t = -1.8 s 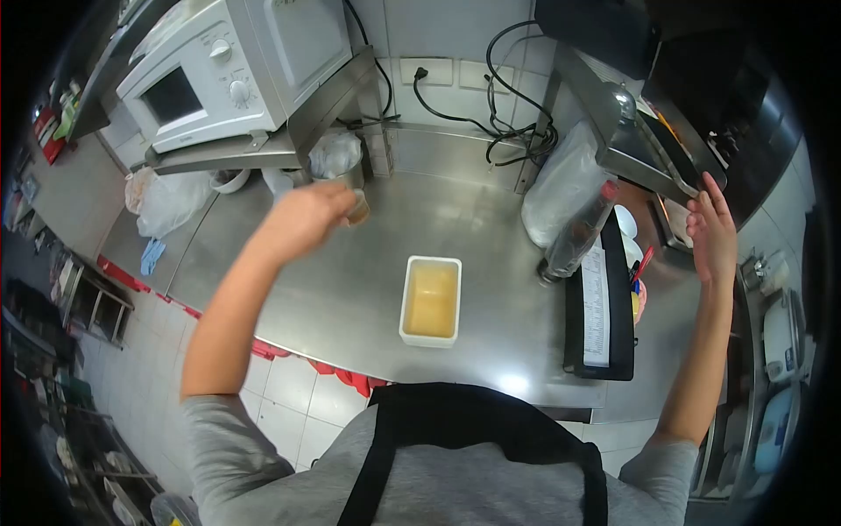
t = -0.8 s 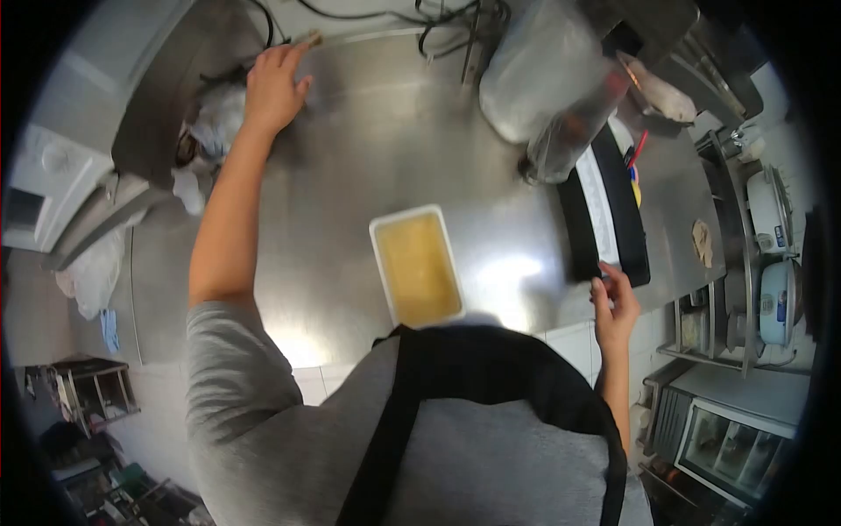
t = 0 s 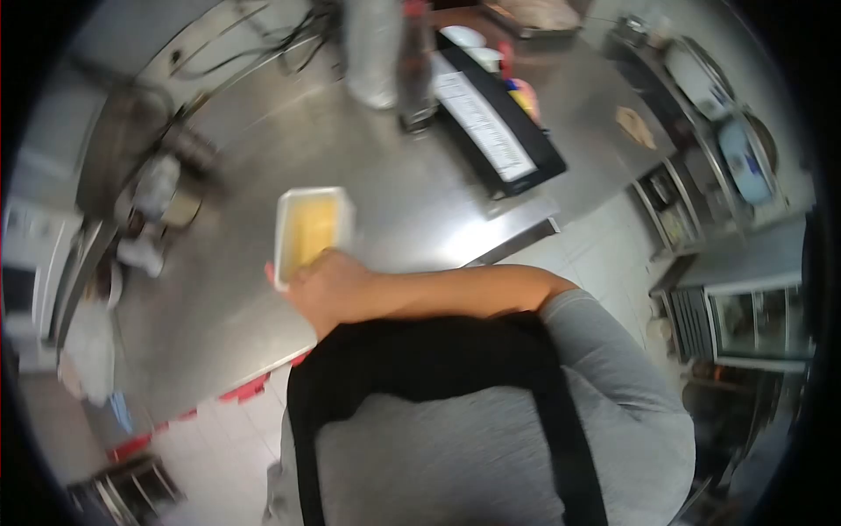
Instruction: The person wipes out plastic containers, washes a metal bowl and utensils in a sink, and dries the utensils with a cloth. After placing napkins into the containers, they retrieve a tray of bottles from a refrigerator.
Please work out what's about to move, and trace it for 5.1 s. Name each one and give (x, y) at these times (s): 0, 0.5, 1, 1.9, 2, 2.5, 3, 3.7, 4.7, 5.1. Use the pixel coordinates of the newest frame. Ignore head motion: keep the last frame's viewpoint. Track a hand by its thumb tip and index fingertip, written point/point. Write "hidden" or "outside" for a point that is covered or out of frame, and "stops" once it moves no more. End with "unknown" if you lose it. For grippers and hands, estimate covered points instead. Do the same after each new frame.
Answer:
white rectangular plastic container: (313, 234) (397, 99) (329, 100) (318, 89) stops
white rectangular plastic container: hidden (292, 243) (287, 244) (286, 140) (310, 153) (292, 203) stops
white rectangular plastic container: hidden hidden hidden (276, 228) (273, 233) (277, 227) (383, 131) (334, 177) stops
white rectangular plastic container: hidden hidden hidden hidden hidden (282, 266) (268, 202) (253, 245) stops
left hand: (346, 271)/(291, 261) (312, 268)/(247, 270) (308, 266)/(242, 274) (293, 249)/(228, 256) (292, 251)/(222, 267) (294, 247)/(228, 255) (292, 210)/(261, 216) (280, 266)/(265, 263) (337, 377)/(331, 377) (401, 486)/(403, 487)
right hand: (317, 316)/(295, 282) (431, 82)/(407, 82) (328, 124)/(316, 118) (287, 126)/(284, 130) (318, 168)/(316, 162) (274, 264)/(274, 250) (388, 166)/(388, 159) (352, 208)/(343, 202) (379, 347)/(379, 341) (297, 428)/(294, 430)

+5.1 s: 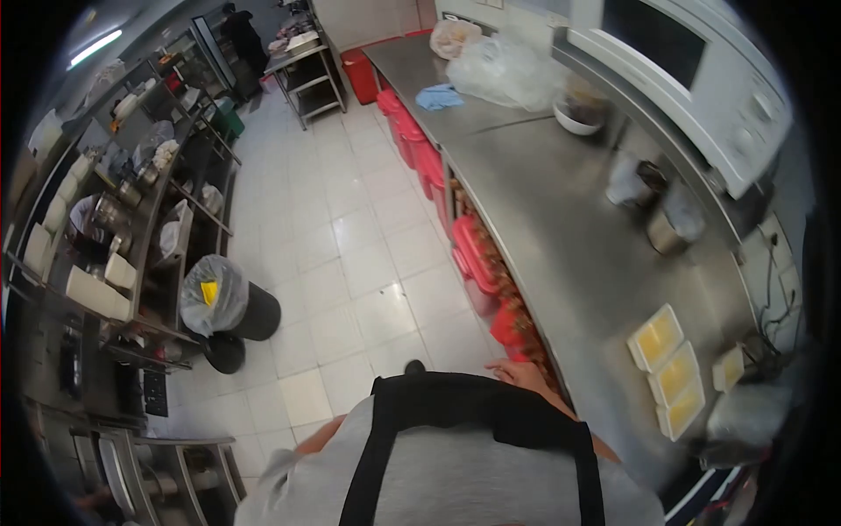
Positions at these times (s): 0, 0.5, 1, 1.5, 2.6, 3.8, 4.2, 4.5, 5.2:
blue cloth: (439, 97) (439, 97) (423, 95) (457, 320) outside outside outside hidden hidden
left hand: (350, 414)/(347, 412) (307, 342)/(302, 341) (310, 293)/(305, 298) (299, 268)/(299, 264) outside outside outside unknown
right hand: (496, 374)/(491, 367) (376, 110)/(386, 82) (405, 106)/(413, 98) (453, 313)/(458, 318) outside outside outside unknown

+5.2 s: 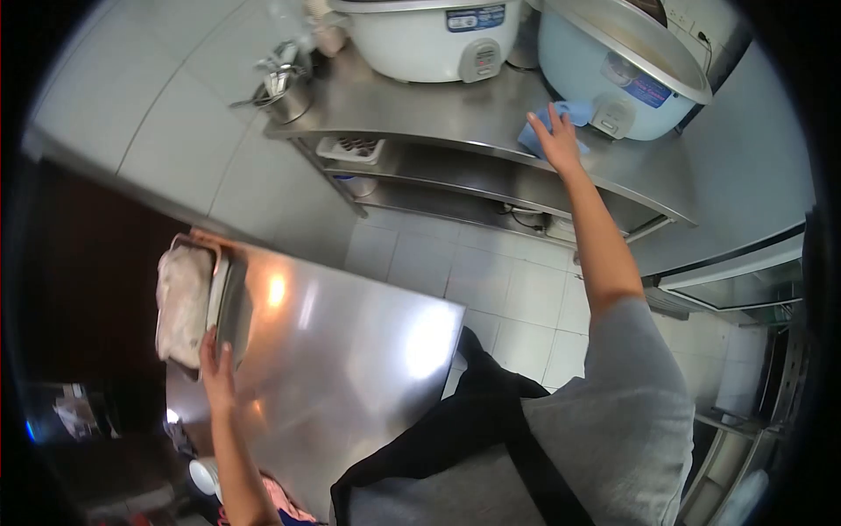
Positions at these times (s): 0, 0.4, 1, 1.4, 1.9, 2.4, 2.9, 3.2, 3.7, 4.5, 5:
blue cloth: (555, 129) (636, 171) (536, 108) (440, 84) (337, 85) (288, 94) (361, 91) (517, 207) hidden hidden hidden
large metal bowl with ladles: (285, 96) (285, 96) (285, 96) (284, 96) (271, 112) (228, 268) (306, 383) (492, 458) (630, 512) outside outside
small metal cup: hidden hidden hidden (282, 84) (267, 103) (223, 272) (311, 394) (498, 469) (633, 514) outside outside
white plastic spoon: hidden hidden hidden hidden (262, 96) (259, 187) (292, 381) (478, 459) outside outside outside
bunch of metal utensils: hidden hidden (257, 101) (257, 101) (244, 115) (207, 294) (296, 419) (490, 488) (633, 518) outside outside
left hand: (225, 346)/(211, 329) (312, 194)/(308, 168) (279, 111)/(280, 129) (275, 94)/(273, 110) (254, 119)/(256, 123) (213, 308)/(210, 310) (324, 430)/(323, 425) (507, 492)/(503, 482) (641, 518)/(644, 506) outside outside
right hand: (532, 115)/(551, 105) (611, 162)/(620, 148) (501, 111)/(517, 91) (415, 120)/(417, 93) (313, 134)/(314, 107) (276, 126)/(268, 122) (340, 103)/(328, 103) (474, 460)/(457, 468) outside outside outside

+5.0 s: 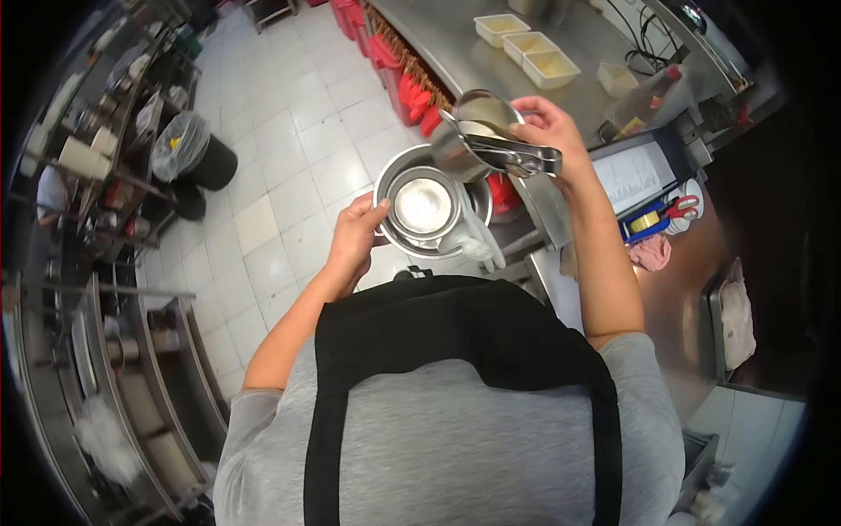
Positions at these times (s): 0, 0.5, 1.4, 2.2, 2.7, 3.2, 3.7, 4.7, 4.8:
large metal bowl with ladles: (432, 204) (470, 65) (498, 15) stops
small metal cup: (474, 135) (534, 112) stops
white plastic spoon: (481, 130) (507, 107) (539, 80) (558, 96) (556, 90) hidden hidden (548, 121) (553, 114)
metal spoon: hidden hidden hidden hidden hidden hidden (559, 86) (532, 48) (536, 44)
bunch of metal utensils: (510, 154) (533, 119) (528, 81) (533, 95) (537, 80) (532, 91) (534, 67) stops
left hand: (388, 200)/(397, 198) (441, 47)/(436, 54) (515, 67)/(527, 70) (517, 87)/(522, 91) (516, 73)/(529, 75) (524, 73)/(529, 67) (529, 58)/(533, 52) stops
right hand: (514, 128)/(510, 109) (556, 121)/(558, 115) (552, 116)/(545, 96) (571, 103)/(572, 103) (571, 106)/(571, 101) (526, 118)/(533, 110) (573, 104)/(578, 103) (551, 110)/(559, 108) (558, 98)/(567, 95)

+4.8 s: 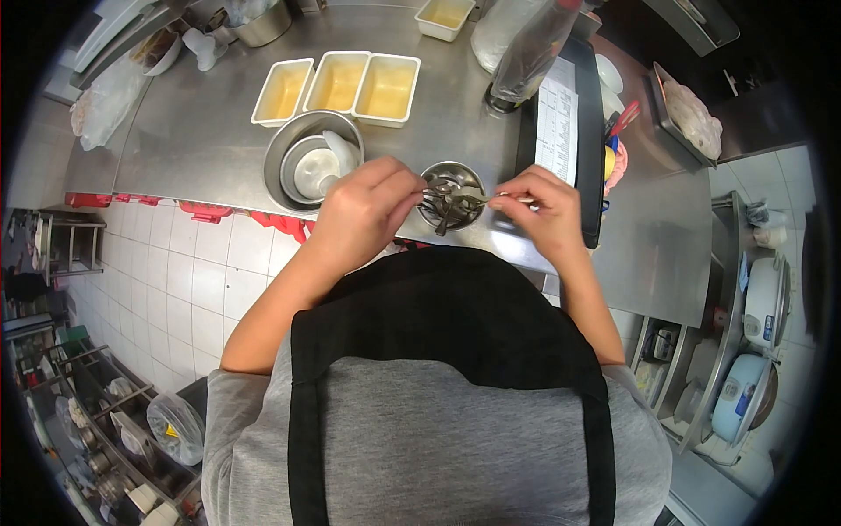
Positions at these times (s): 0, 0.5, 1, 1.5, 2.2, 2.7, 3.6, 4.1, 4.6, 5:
large metal bowl with ladles: (314, 162) (314, 162) (314, 162) (310, 176) (432, 282) (551, 459) outside outside outside outside
small metal cup: (451, 196) (451, 196) (451, 196) (450, 197) (512, 405) outside outside outside outside outside
white plastic spoon: (484, 199) (511, 135) (475, 119) (487, 135) (487, 135) hidden hidden hidden hidden hidden
metal spoon: (438, 195) (479, 107) (464, 132) (464, 132) hidden hidden hidden hidden hidden hidden
bunch of metal utensils: (447, 209) (446, 200) (446, 200) (428, 192) (504, 412) outside outside outside outside outside
left hand: (417, 197)/(417, 187) (446, 139)/(461, 127) (456, 103)/(462, 73) (265, 184)/(265, 176) (384, 289)/(390, 283) (539, 458)/(537, 454) outside outside stops
right hand: (495, 203)/(502, 189) (537, 162)/(545, 156) (474, 160)/(475, 153) (479, 231)/(489, 224) (512, 424)/(520, 423) outside outside outside outside outside

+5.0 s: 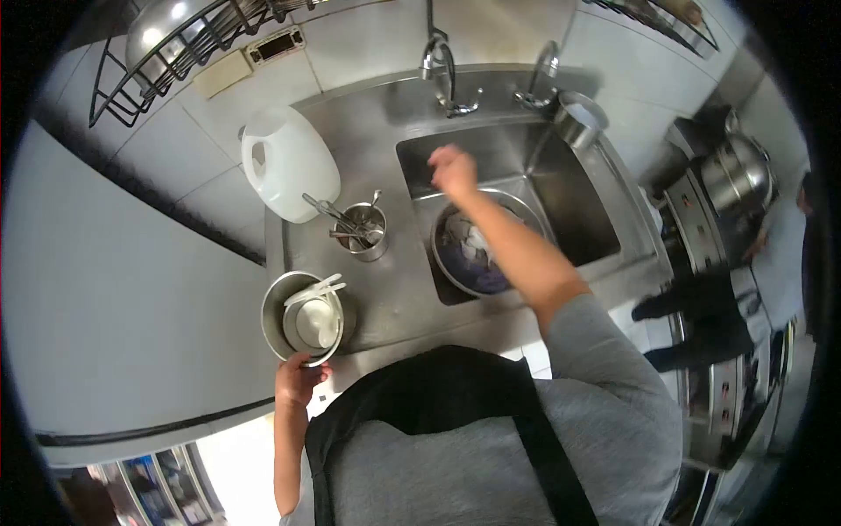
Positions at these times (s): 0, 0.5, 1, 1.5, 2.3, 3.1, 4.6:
large metal bowl with ladles: (306, 317) (306, 308) (306, 308) (306, 308) (306, 308) (306, 308) (370, 303)
small metal cup: (363, 231) (363, 231) (363, 231) (395, 192) (425, 199) (422, 193) (342, 252)
bunch of metal utensils: (340, 218) (340, 218) (340, 218) (386, 187) (412, 177) (399, 168) (302, 254)
left hand: (304, 353)/(317, 356) (278, 360)/(267, 354) (270, 361)/(248, 355) (270, 342)/(241, 345) (267, 344)/(250, 345) (384, 162)/(369, 148) (328, 319)/(334, 319)
right hand: (435, 163)/(432, 161) (471, 118)/(480, 117) (399, 166)/(405, 169) (407, 179)/(410, 178) (447, 187)/(449, 186) (440, 180)/(443, 180) (374, 225)/(375, 231)

